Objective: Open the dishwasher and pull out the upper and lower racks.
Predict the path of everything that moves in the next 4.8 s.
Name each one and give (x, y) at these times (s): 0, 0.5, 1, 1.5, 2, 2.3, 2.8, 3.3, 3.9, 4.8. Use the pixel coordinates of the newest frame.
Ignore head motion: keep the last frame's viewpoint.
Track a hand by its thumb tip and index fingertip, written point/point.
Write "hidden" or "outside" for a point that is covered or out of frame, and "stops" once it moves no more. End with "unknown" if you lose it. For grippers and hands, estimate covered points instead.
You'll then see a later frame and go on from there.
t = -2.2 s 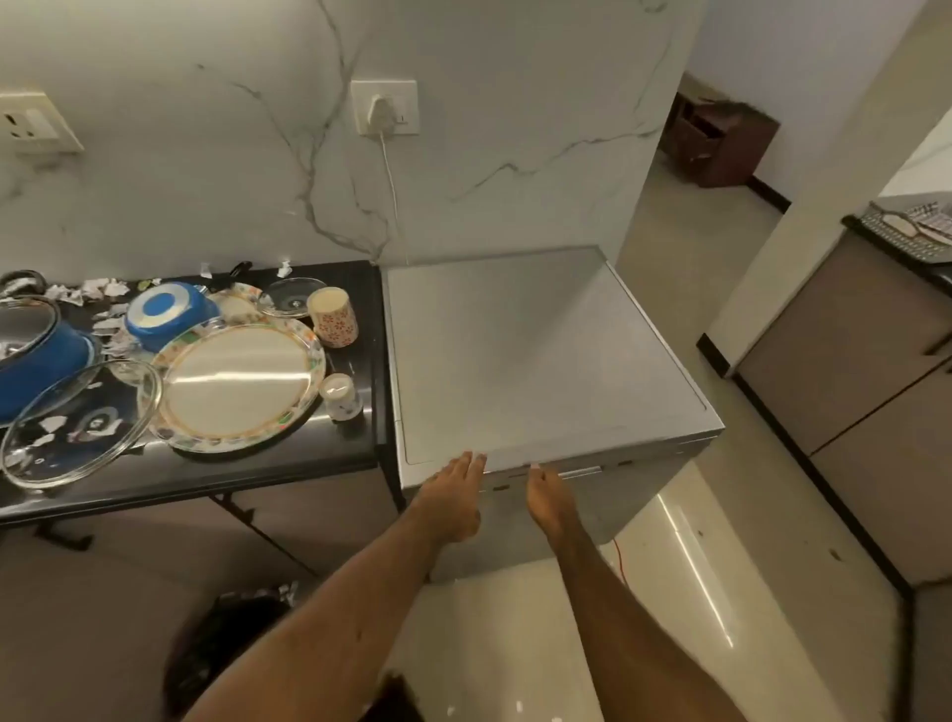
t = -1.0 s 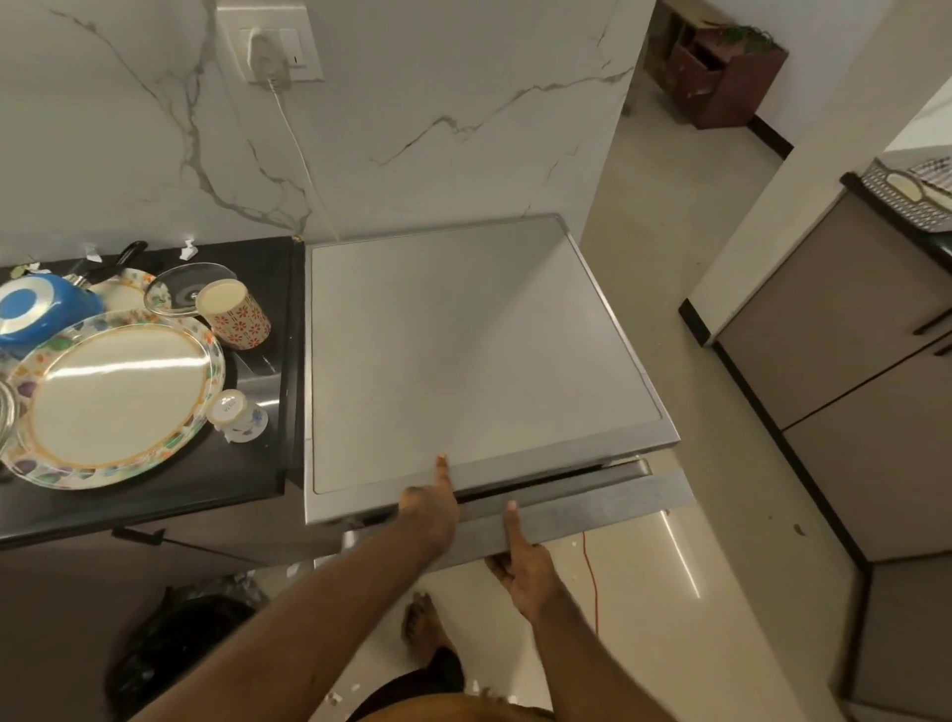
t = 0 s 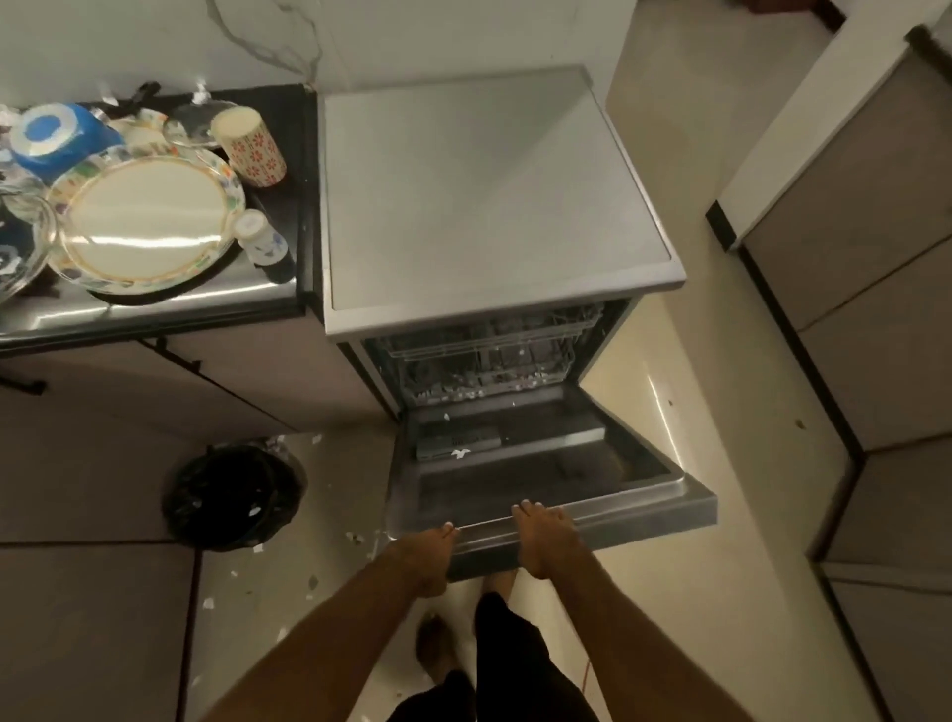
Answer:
silver dishwasher door: (528, 479) (527, 508) (523, 519) (513, 516) stops
upper wire dishwasher rack: (488, 335) (488, 335) (488, 335) (488, 335) (488, 335) (488, 335) (492, 341) (508, 377) (519, 441) (529, 441)
left hand: (440, 579)/(456, 521) (457, 595)/(468, 589) (475, 644)/(481, 556) (480, 646)/(484, 569) (493, 588)/(486, 526) (489, 433)/(479, 386) (466, 413)/(456, 363) (484, 505)/(477, 449) (489, 623)/(487, 556) (367, 643)/(287, 598)
right hand: (524, 552)/(517, 502) (527, 566)/(532, 565) (528, 627)/(526, 550) (517, 634)/(521, 562) (501, 568)/(523, 521) (506, 419)/(520, 382) (520, 391)/(527, 349) (545, 483)/(550, 440) (579, 597)/(576, 545) (409, 572)/(423, 490)

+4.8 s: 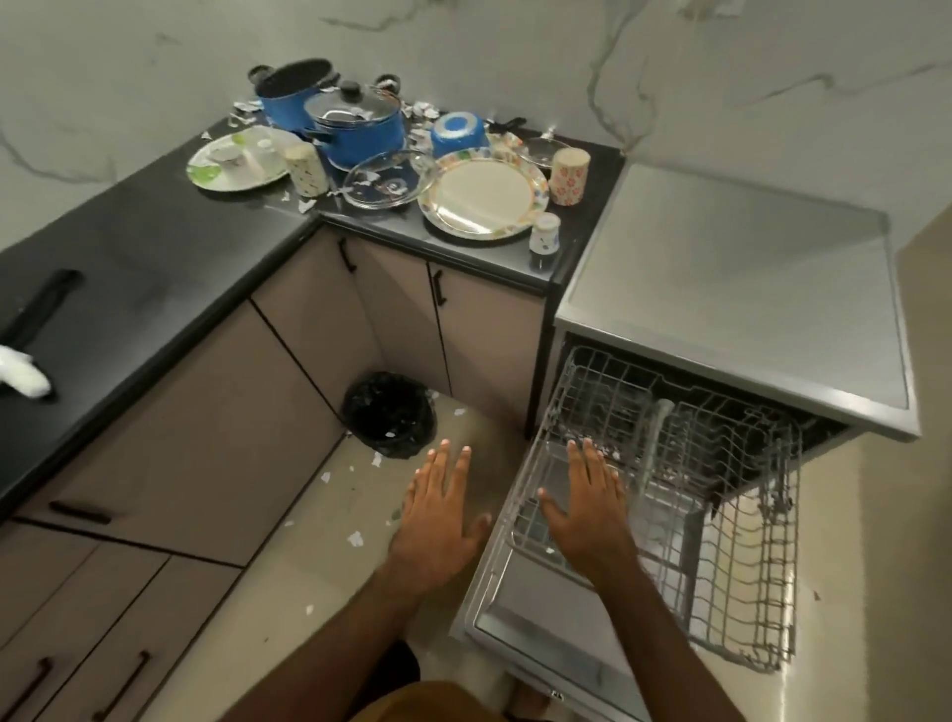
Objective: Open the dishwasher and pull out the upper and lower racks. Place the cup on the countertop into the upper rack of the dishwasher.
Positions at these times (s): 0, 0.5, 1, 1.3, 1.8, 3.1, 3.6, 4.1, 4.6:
cream cup with red pattern: (568, 176) (568, 176) (568, 176) (568, 176) (568, 176) (572, 165) (637, 229) (624, 364) (594, 395)
left hand: (492, 510)/(462, 443) (361, 418)/(345, 365) (359, 367)/(356, 320) (404, 320)/(404, 275) (484, 258)/(482, 223) (574, 174)/(568, 145) (621, 233)/(654, 212) (573, 311)/(618, 289) (580, 311)/(614, 300)
right hand: (541, 486)/(579, 438) (404, 411)/(440, 372) (399, 354)/(441, 325) (430, 312)/(470, 287) (509, 260)/(544, 244) (565, 250)/(572, 261) (605, 241)/(677, 232) (592, 354)/(657, 368) (567, 390)/(610, 392)

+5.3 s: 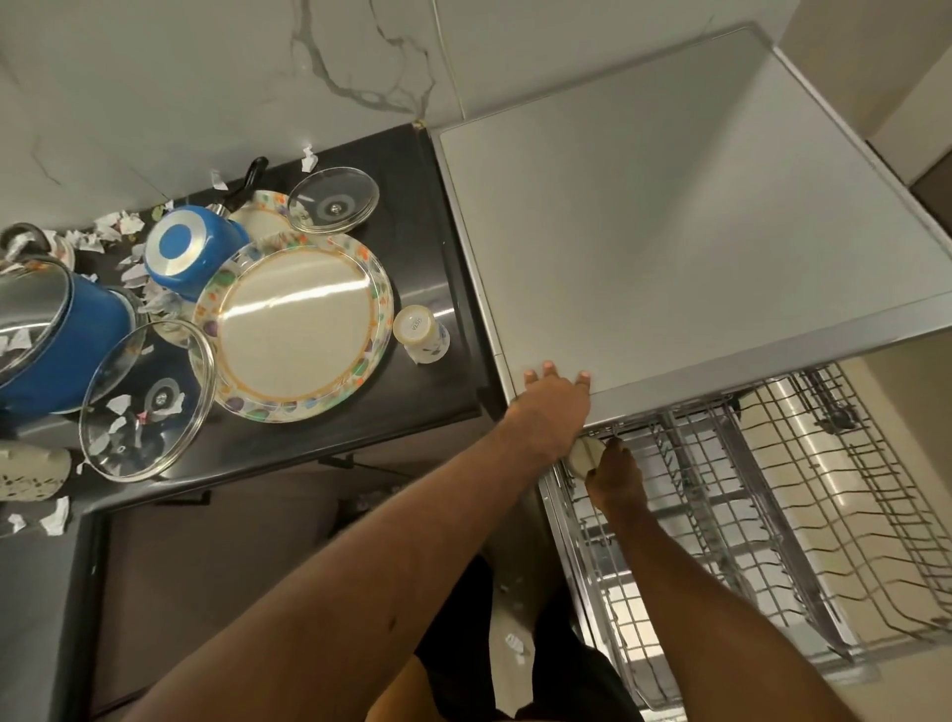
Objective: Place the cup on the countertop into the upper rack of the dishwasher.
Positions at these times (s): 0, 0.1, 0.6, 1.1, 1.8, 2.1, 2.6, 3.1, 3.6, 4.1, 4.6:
cream cup with dark dots: (30, 472) (30, 472) (30, 472) (30, 472) (30, 472) (22, 466) outside (132, 366) (329, 353) (595, 470) (621, 519)
left hand: (547, 435)/(579, 368) (546, 434)/(578, 366) (521, 438)/(538, 382) (371, 454)/(358, 408) (66, 458)/outside (57, 440)/outside (1, 468)/outside (152, 379)/(70, 347) (340, 390)/(312, 326) (532, 487)/(548, 408) (526, 451)/(542, 433)
right hand: (591, 478)/(617, 447) (593, 482)/(618, 449) (553, 447)/(553, 447) (388, 442)/(387, 436) (300, 443)/(321, 416) (297, 441)/(322, 412) (294, 441)/(320, 409) (160, 411)/(100, 335) (307, 375)/(348, 320) (571, 491)/(611, 454) (595, 546)/(642, 499)

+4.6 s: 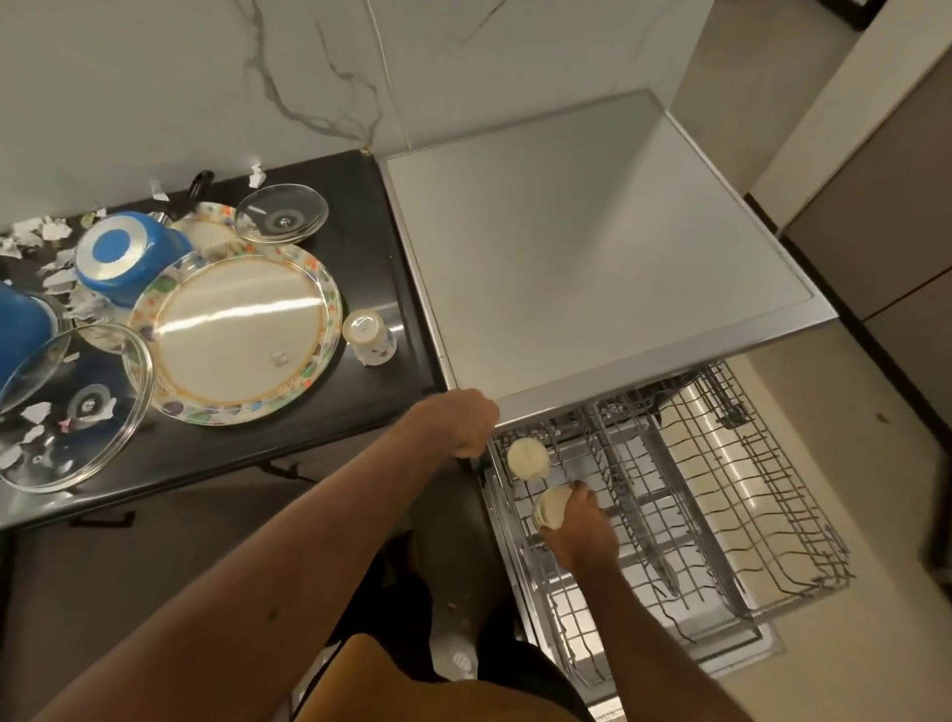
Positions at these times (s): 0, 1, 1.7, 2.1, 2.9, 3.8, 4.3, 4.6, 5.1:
cream cup with dark dots: (555, 508) (535, 498) stops
small white cup with blue print: (369, 336) (369, 336) (369, 336) (377, 335) (607, 471) (586, 442) (582, 443) stops
left hand: (467, 442)/(482, 426) (484, 438)/(485, 426) (410, 363)/(359, 311) (402, 343)/(373, 319) (527, 419)/(532, 349) (528, 406)/(563, 344) (528, 400)/(560, 340) (523, 403)/(556, 342) (525, 412)/(552, 342)
right hand: (533, 535)/(573, 488) (530, 533)/(555, 483) (523, 459)/(524, 425) (499, 445)/(499, 408) (581, 486)/(625, 454) (575, 454)/(599, 425) unknown

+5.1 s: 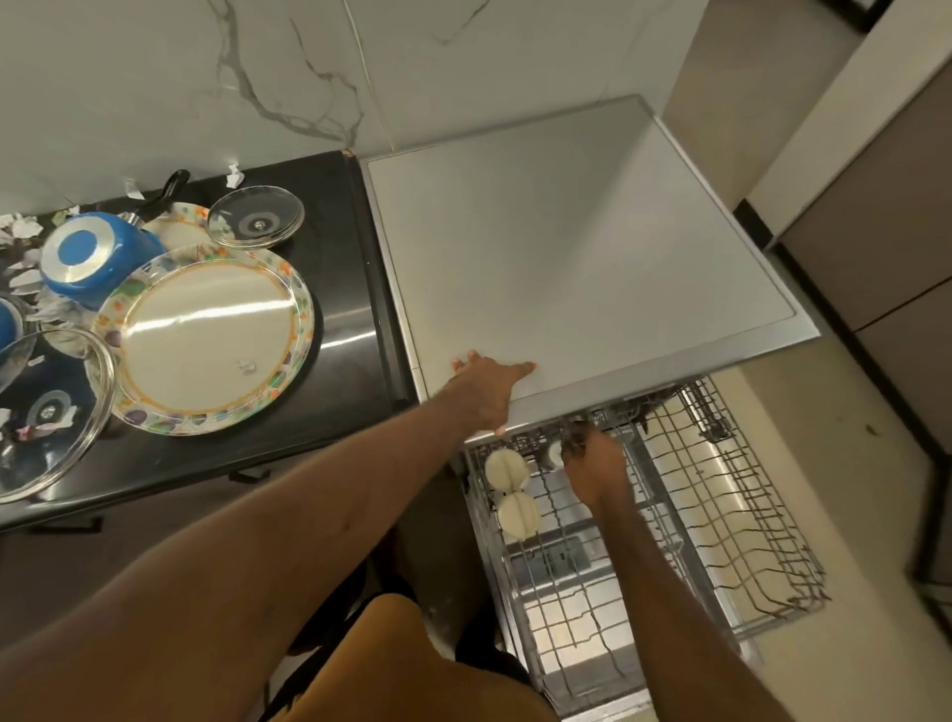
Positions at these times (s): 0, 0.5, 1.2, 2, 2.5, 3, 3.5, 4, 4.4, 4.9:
left hand: (499, 428)/(530, 355) (428, 451)/(411, 385) (111, 519)/(82, 477) outside outside outside outside outside outside outside
right hand: (567, 448)/(570, 437) (459, 417)/(453, 406) (149, 482)/(148, 469) outside outside outside outside outside outside outside

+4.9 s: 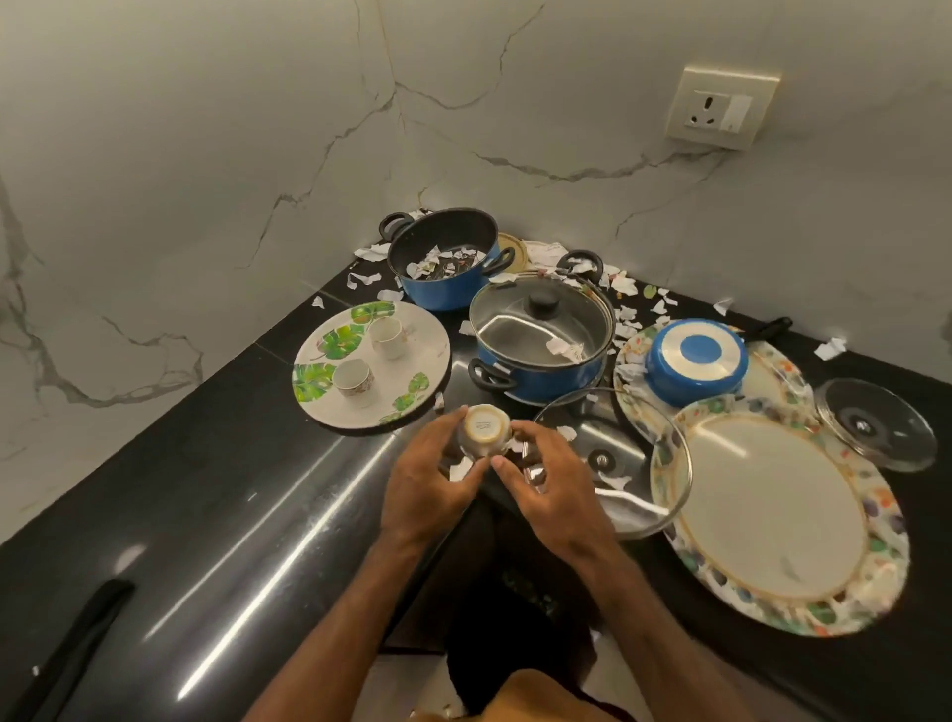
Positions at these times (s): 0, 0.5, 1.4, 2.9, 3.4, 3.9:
small white cup with tan base ring: (483, 430) (675, 632) outside outside outside outside
left hand: (492, 467)/(468, 412) (652, 671)/(662, 591) outside outside outside outside
right hand: (496, 464)/(511, 425) (649, 644)/(704, 604) outside outside outside outside

